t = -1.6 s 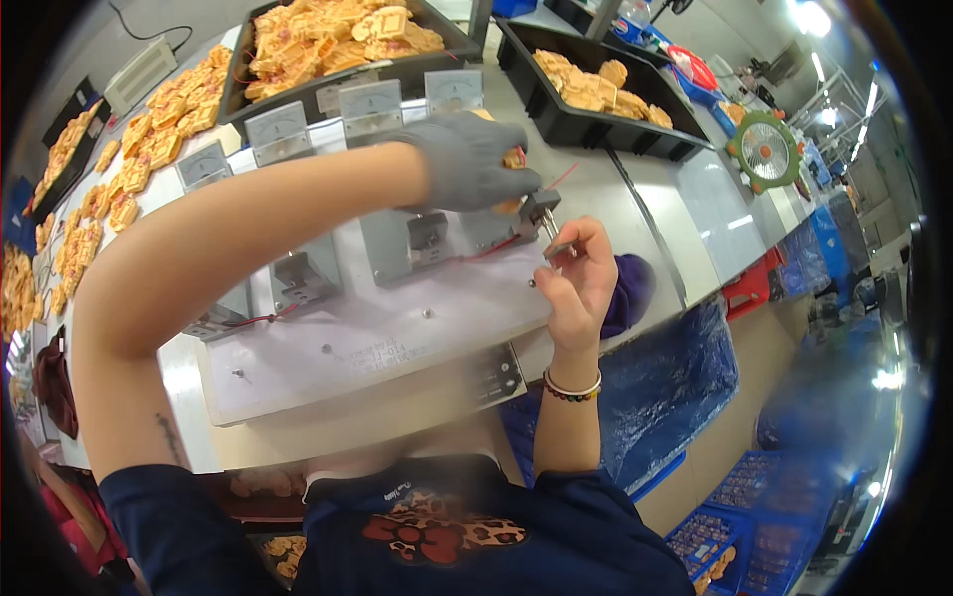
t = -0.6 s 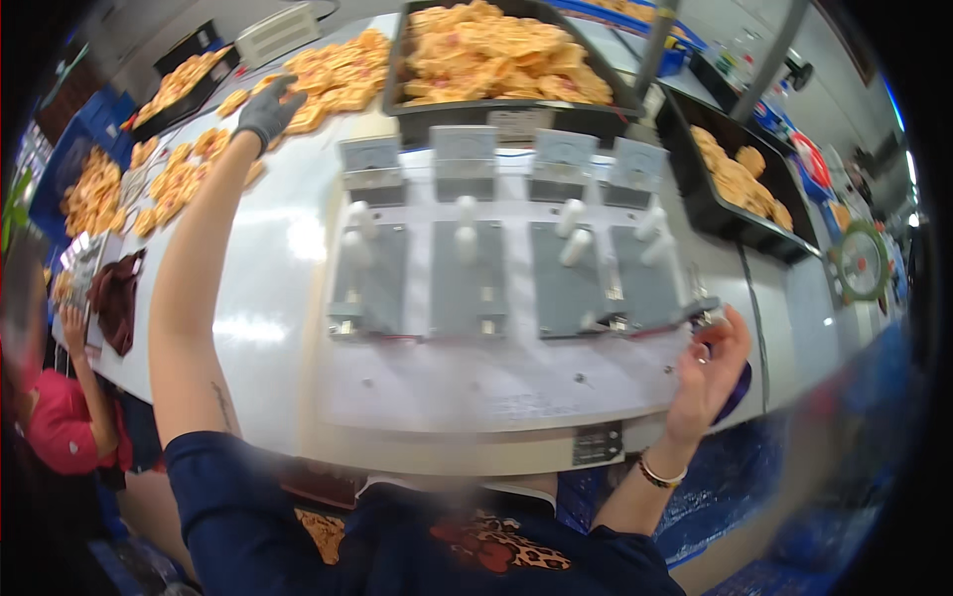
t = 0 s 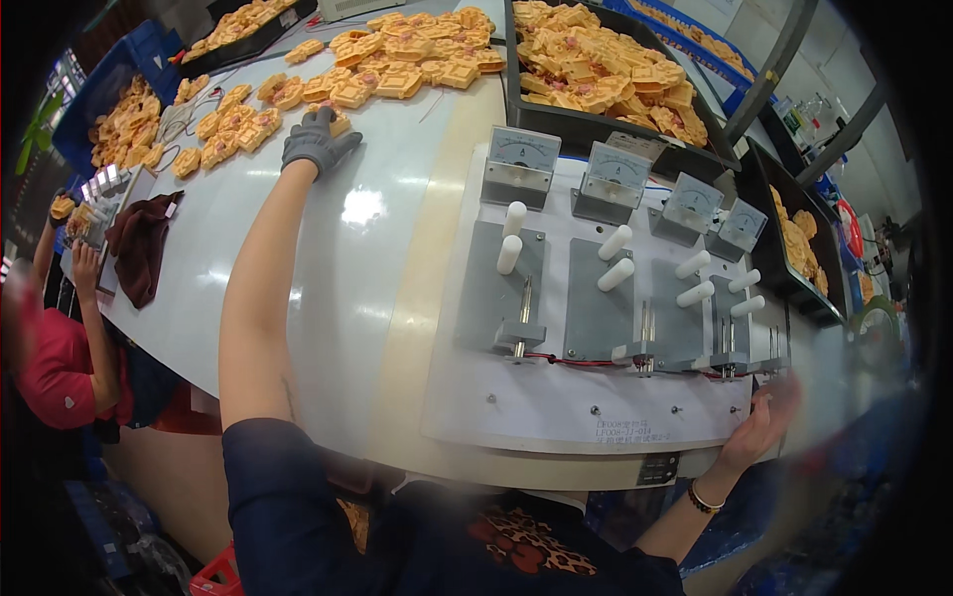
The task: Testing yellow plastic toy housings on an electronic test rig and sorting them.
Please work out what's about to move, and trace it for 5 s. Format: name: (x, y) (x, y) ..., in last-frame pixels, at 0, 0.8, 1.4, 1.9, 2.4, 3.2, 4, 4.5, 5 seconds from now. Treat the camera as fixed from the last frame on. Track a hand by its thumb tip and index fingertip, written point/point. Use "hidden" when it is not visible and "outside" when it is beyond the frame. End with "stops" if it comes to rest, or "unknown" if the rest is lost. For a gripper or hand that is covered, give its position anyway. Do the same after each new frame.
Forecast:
yellow plastic toy housing: (332, 125) (398, 186) (497, 232) (513, 257) stops
yellow plastic toy housing: hidden hidden hidden hidden (388, 97) (547, 42) (588, 212) (636, 281) (625, 276)
sliding metal test probe: (645, 346) (645, 346) (645, 346) (645, 346) (645, 346) (645, 367) (650, 368) (644, 370) (646, 342)
left hand: (355, 141)/(329, 115) (367, 148)/(398, 136) (523, 154)/(526, 186) (400, 91)/(404, 100) (410, 112)/(381, 100) outside/(634, 40) (595, 269)/(644, 200) (681, 343)/(676, 266) (375, 5)/(401, 17)
right hand: (766, 400)/(791, 370) (499, 421)/(536, 353) (485, 438)/(496, 387) (462, 440)/(537, 358) (465, 439)/(511, 354) (590, 437)/(622, 394) (597, 450)/(628, 402) (600, 449)/(627, 399) (565, 439)/(662, 373)

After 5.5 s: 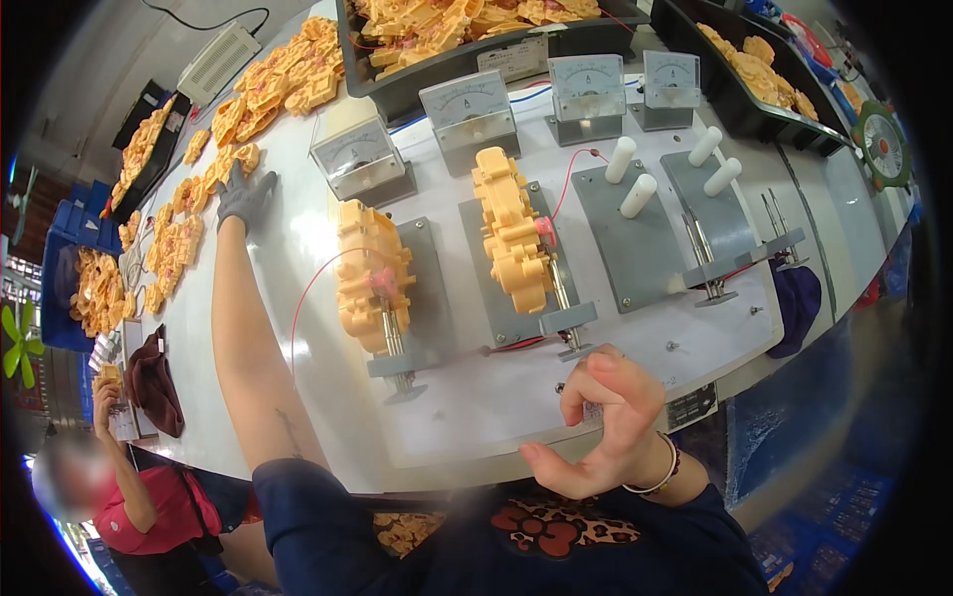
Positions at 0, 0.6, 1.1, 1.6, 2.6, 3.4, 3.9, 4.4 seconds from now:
yellow plastic toy housing: (238, 164) (276, 247) (200, 330) (613, 74) (553, 21) (636, 187) (652, 195) (652, 195)
sliding metal test probe: (706, 268) (706, 268) (706, 268) (718, 292) (727, 294) (730, 291) (713, 269) (713, 269)
left hand: (271, 176)/(234, 162) (290, 255)/(263, 232) (159, 387)/(169, 226) (598, 112)/(640, 58) (510, 37)/outside (609, 193)/(663, 175) (504, 81)/(540, 28) (318, 129)/(304, 91)
right hand: (533, 438)/(584, 353) (630, 442)/(689, 372) (665, 356)/(701, 278) (674, 369)/(697, 314) (672, 376)/(699, 320) (673, 376)/(700, 319) (674, 354)/(741, 266) (665, 370)/(735, 290)

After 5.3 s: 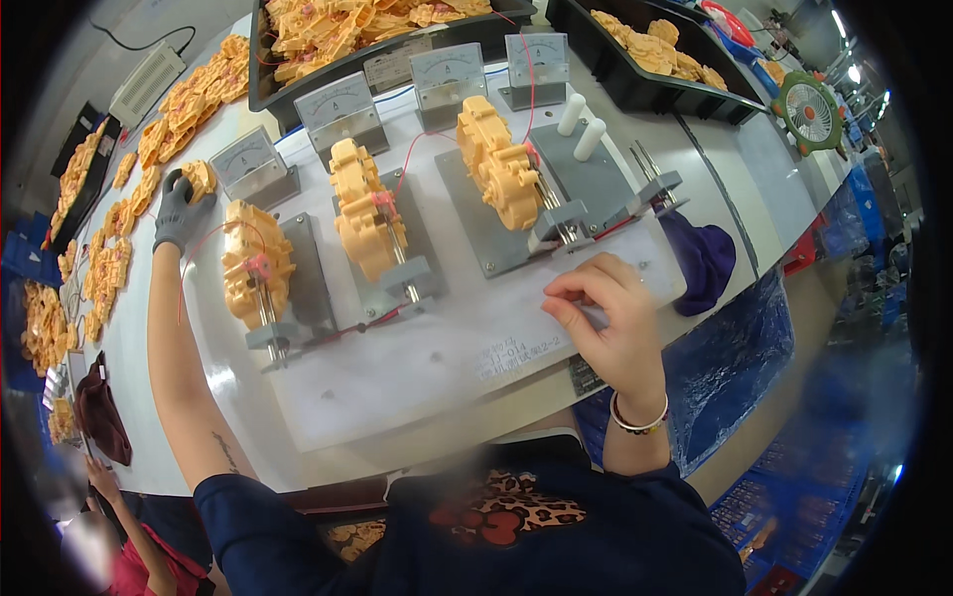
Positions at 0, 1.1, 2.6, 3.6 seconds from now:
yellow plastic toy housing: (197, 180) (215, 273) (573, 136) (599, 135)
sliding metal test probe: (657, 185) (657, 185) (662, 204) (657, 186)
left hand: (211, 192)/(196, 181) (236, 280)/(214, 256) (566, 101)/(545, 100) (181, 260)/(236, 240)
right hand: (555, 302)/(562, 292) (649, 239)/(675, 189) (642, 259)/(662, 216) (655, 236)/(694, 190)

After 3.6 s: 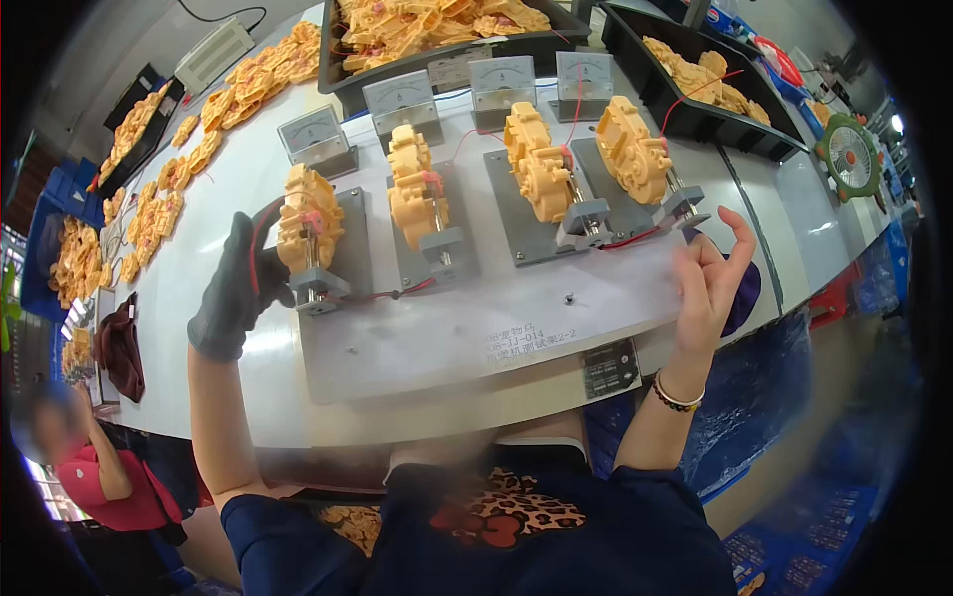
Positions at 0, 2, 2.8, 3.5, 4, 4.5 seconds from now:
left hand: (237, 212)/(289, 206) (319, 354)/(311, 345) (352, 355)/(342, 363) (460, 338)/(457, 333) (353, 359)/(349, 350) (381, 352)/(366, 342)
right hand: (678, 249)/(719, 208) (682, 246)/(703, 205) (669, 279)/(674, 276) (575, 299)/(580, 299) (613, 308)/(619, 300) (697, 301)/(698, 258)

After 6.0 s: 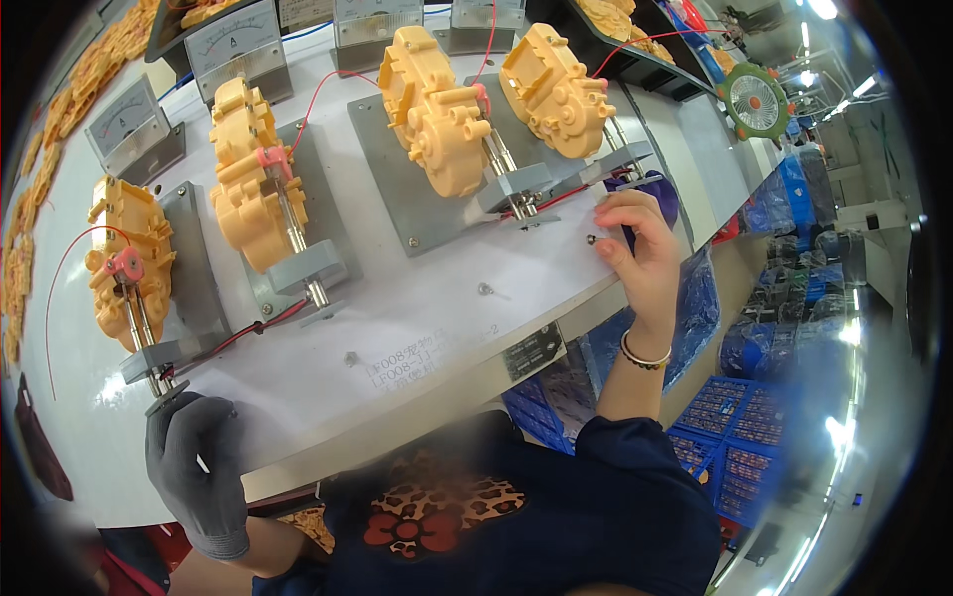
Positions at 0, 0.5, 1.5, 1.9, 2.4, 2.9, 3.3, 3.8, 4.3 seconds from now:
left hand: (221, 430)/(213, 412) (327, 400)/(314, 376) (228, 410)/(213, 408) (234, 417)/(221, 415) (324, 395)/(310, 382) (225, 405)/(216, 407) (223, 418)/(218, 410) (210, 418)/(206, 409) (210, 410)/(203, 403)
right hand: (592, 246)/(602, 222) (520, 293)/(551, 266) (591, 235)/(597, 226) (593, 239)/(601, 231) (496, 308)/(504, 283) (351, 395)/(349, 381) (341, 394)/(340, 371) (344, 392)/(343, 368) unknown

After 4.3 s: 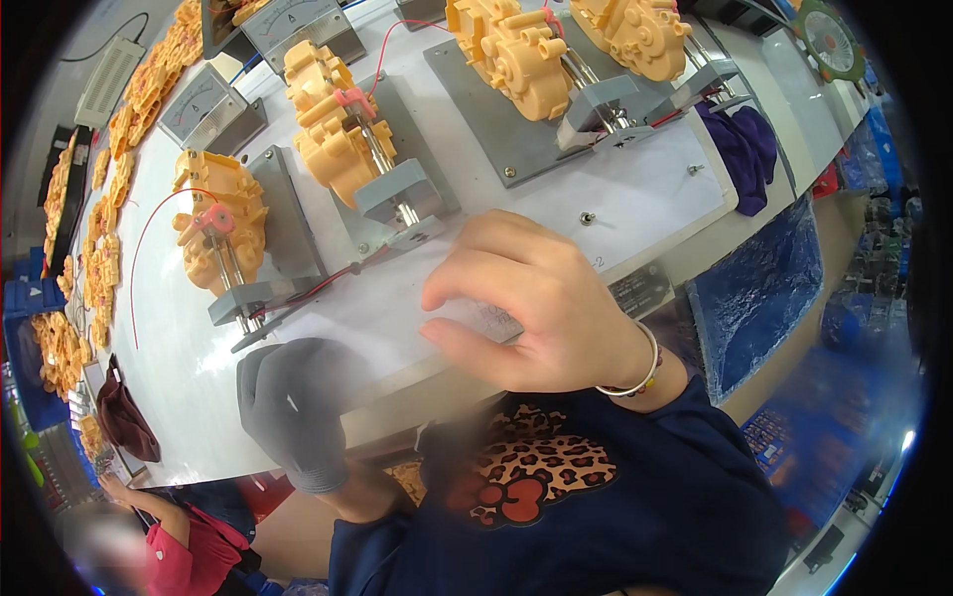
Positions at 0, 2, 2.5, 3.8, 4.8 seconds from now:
yellow plastic toy housing: (219, 221) (354, 523) (386, 493) hidden hidden
left hand: (308, 357)/(302, 350) (318, 528)/(317, 508) (367, 496)/(374, 480) (352, 348)/(336, 344) (338, 347)/(330, 349)

